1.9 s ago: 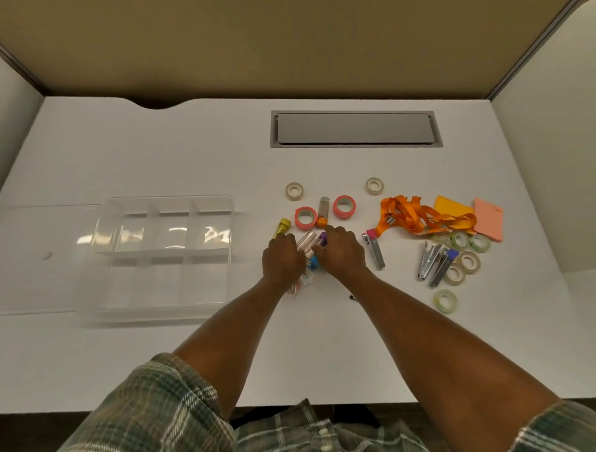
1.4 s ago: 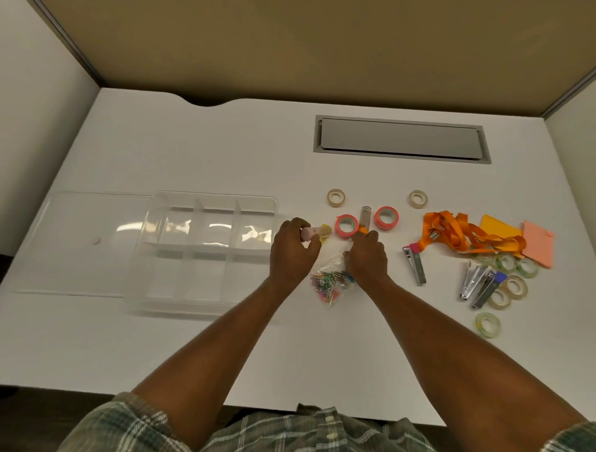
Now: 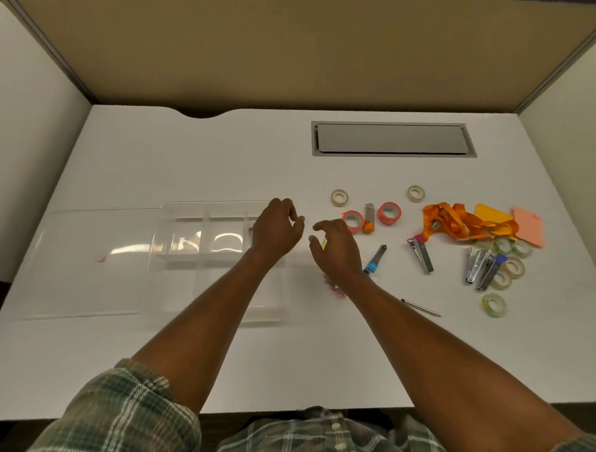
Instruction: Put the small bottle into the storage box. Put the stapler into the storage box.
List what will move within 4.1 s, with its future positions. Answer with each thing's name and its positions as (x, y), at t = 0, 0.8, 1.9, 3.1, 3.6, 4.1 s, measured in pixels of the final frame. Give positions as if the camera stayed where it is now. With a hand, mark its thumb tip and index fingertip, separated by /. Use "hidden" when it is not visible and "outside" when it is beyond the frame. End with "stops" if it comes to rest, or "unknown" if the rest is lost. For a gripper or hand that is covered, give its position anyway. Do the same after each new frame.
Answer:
small yellow bottle: (324, 242) hidden (304, 228) (266, 234) stops
small bottle with orange cap: (369, 218) (369, 218) (381, 200) (278, 234) stops
left hand: (302, 217)/(293, 218) (354, 246)/(348, 242) (310, 233)/(301, 230) (274, 243)/(272, 233) (319, 235)/(313, 226) (373, 260)/(366, 249)
right hand: (312, 237)/(317, 226) (403, 262)/(404, 254) (377, 217)/(379, 202) (287, 227)/(292, 216) (351, 243)/(352, 233) (420, 256)/(417, 247)

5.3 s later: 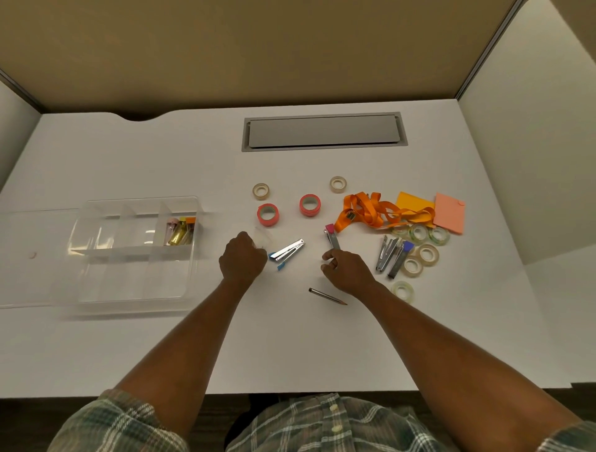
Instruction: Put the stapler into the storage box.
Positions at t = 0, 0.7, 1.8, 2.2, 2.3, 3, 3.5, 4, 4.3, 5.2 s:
light blue stapler: (287, 253) hidden (298, 254) (242, 251) (215, 253) (169, 265) (170, 268) (176, 269) (175, 270) (173, 275)
pink stapler: (332, 239) (332, 239) (332, 238) (272, 229) (246, 231) (171, 264) (180, 283) hidden hidden (182, 280)
left hand: (257, 251)/(251, 249) (320, 245)/(314, 237) (296, 262)/(289, 261) (233, 249)/(237, 253) (208, 251)/(213, 252) (157, 264)/(155, 265) (166, 269)/(165, 275) (175, 268)/(171, 266) (186, 251)/(182, 248) (357, 264)/(350, 261)
right hand: (324, 264)/(325, 258) (348, 255)/(350, 255) (342, 248)/(337, 251) (286, 234)/(280, 237) (265, 230)/(259, 237) (160, 243)/(180, 252) (175, 252)/(186, 254) (164, 251)/(183, 253) (189, 240)/(200, 251) (400, 258)/(409, 263)

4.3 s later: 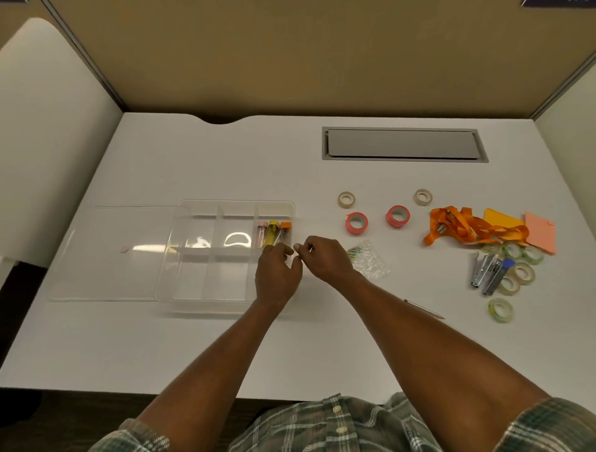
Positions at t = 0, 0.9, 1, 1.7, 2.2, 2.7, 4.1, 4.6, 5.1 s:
silver stapler: (482, 269) (482, 269) (482, 269) (478, 266) (460, 260) (393, 255) (275, 266) hidden hidden
dark blue stapler: (498, 277) (498, 277) (498, 277) (504, 271) (487, 256) (410, 232) (282, 262) (279, 270) (279, 270)
left hand: (298, 256)/(291, 252) (461, 279)/(452, 275) (472, 281)/(461, 277) (477, 281)/(466, 281) (457, 265)/(452, 273) (396, 266)/(384, 260) (283, 264)/(271, 261) (367, 266)/(357, 256) (447, 284)/(434, 269)
right hand: (297, 244)/(303, 256) (504, 275)/(512, 281) (501, 276)/(514, 283) (495, 282)/(500, 290) (491, 262)/(479, 262) (404, 241)/(394, 242) (291, 264)/(295, 270) (379, 265)/(380, 271) (472, 278)/(472, 284)

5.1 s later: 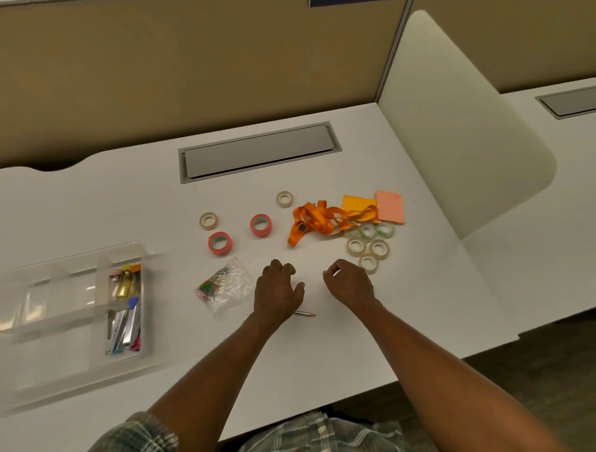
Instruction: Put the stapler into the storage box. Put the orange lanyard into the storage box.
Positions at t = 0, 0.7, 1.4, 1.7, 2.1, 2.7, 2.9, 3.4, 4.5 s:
orange lanyard: (312, 218) (312, 218) (308, 218) (318, 218) (267, 204) (266, 176) (246, 181) (260, 246) (244, 276)
orange lanyard: (346, 219) (345, 218) (343, 209) (363, 193) (374, 170) (357, 223) (357, 223) (357, 223) (330, 224)
left hand: (305, 283)/(294, 271) (332, 276)/(322, 254) (338, 242)/(325, 226) (311, 201)/(310, 202) (264, 181)/(258, 166) (254, 144)/(259, 121) (212, 158)/(216, 138) (243, 217)/(276, 220) (234, 250)/(241, 252)
right hand: (329, 270)/(331, 275) (357, 220)/(357, 214) (344, 201)/(342, 199) (359, 167)/(361, 170) (362, 110)/(363, 126) (263, 225)/(260, 179) (289, 198)/(274, 197) (265, 252)/(248, 242) (334, 234)/(325, 225)

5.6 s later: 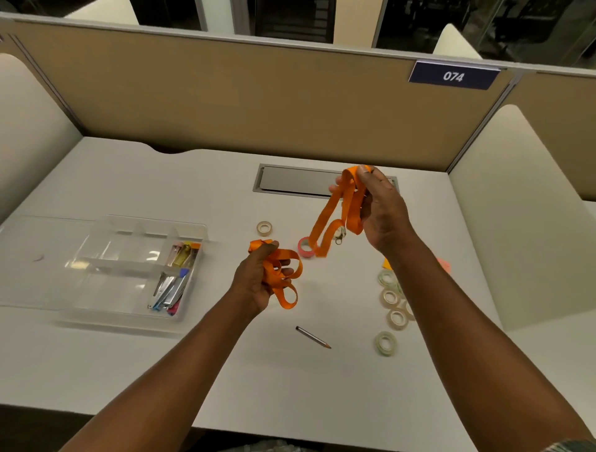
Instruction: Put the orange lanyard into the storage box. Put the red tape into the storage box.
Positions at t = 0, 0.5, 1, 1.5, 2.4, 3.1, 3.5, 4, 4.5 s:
orange lanyard: (278, 272) (209, 271) (131, 248) (144, 244) (144, 237) (147, 245) stops
orange lanyard: (342, 207) (217, 208) (116, 181) (138, 227) (150, 232) (154, 241) stops
red tape roll: (267, 251) (267, 251) (267, 251) (267, 251) (267, 251) (267, 251) (267, 251) (265, 252) (254, 240)
left hand: (276, 246)/(277, 250) (203, 248)/(205, 249) (114, 223)/(118, 226) (128, 227)/(129, 224) (148, 246)/(154, 249) (181, 239)/(172, 230) (256, 271)/(256, 256) (274, 281)/(267, 266) (256, 247)/(246, 243)
right hand: (356, 170)/(343, 172) (237, 182)/(230, 178) (137, 166)/(127, 164) (140, 216)/(140, 219) (139, 217)/(145, 229) (196, 217)/(194, 228) (280, 254)/(282, 259) (299, 272)/(302, 261) (285, 254)/(292, 241)

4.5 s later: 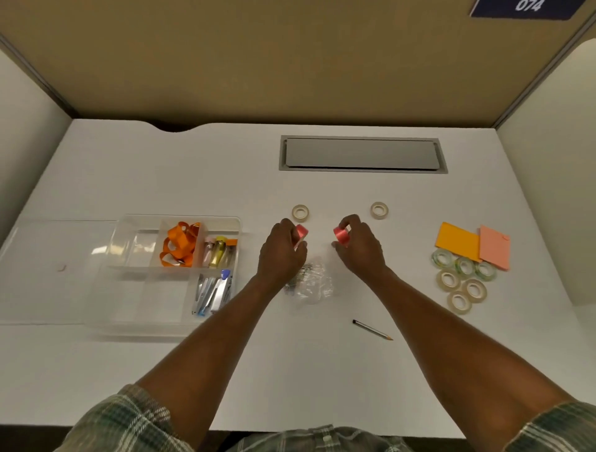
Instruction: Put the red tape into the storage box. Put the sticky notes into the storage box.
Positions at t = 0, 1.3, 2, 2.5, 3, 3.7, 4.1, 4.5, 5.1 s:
red tape roll: (300, 233) (173, 304) (164, 309) stops
red tape roll: (342, 235) (170, 284) stops
short pencil: (372, 330) (372, 330) (372, 330) (372, 330) (383, 334) (338, 283) (321, 278) (311, 273) hidden
left hand: (305, 242)/(295, 239) (168, 305)/(166, 303) (247, 284)/(244, 276) (359, 321)/(358, 308) (369, 327)/(371, 326) (330, 288)/(326, 283) (315, 285)/(311, 281) (308, 282)/(305, 278) (371, 275)/(363, 264)
right hand: (335, 244)/(342, 230) (172, 288)/(167, 280) (255, 280)/(253, 264) (390, 318)/(387, 300) (413, 332)/(408, 312) (402, 323)/(403, 308) (384, 308)/(385, 292) (363, 290)/(364, 277) (435, 272)/(436, 263)

